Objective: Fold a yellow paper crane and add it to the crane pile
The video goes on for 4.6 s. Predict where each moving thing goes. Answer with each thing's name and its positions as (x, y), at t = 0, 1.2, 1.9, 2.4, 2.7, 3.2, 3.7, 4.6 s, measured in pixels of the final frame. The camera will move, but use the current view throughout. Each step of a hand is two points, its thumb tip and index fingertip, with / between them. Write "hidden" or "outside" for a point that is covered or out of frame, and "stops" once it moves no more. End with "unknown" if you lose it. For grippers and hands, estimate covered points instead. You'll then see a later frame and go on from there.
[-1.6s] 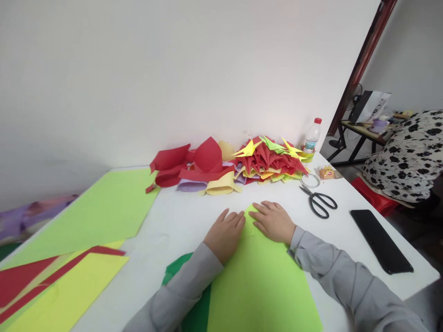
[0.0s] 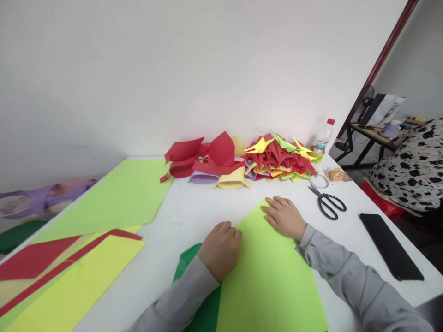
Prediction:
left hand: (232, 237)/(235, 247) (232, 235)/(231, 244) (269, 227)/(268, 217) stops
right hand: (266, 217)/(261, 208) (265, 217)/(261, 208) (268, 212)/(261, 203) (264, 207)/(261, 202) (263, 208)/(262, 201) (266, 211)/(265, 204) stops

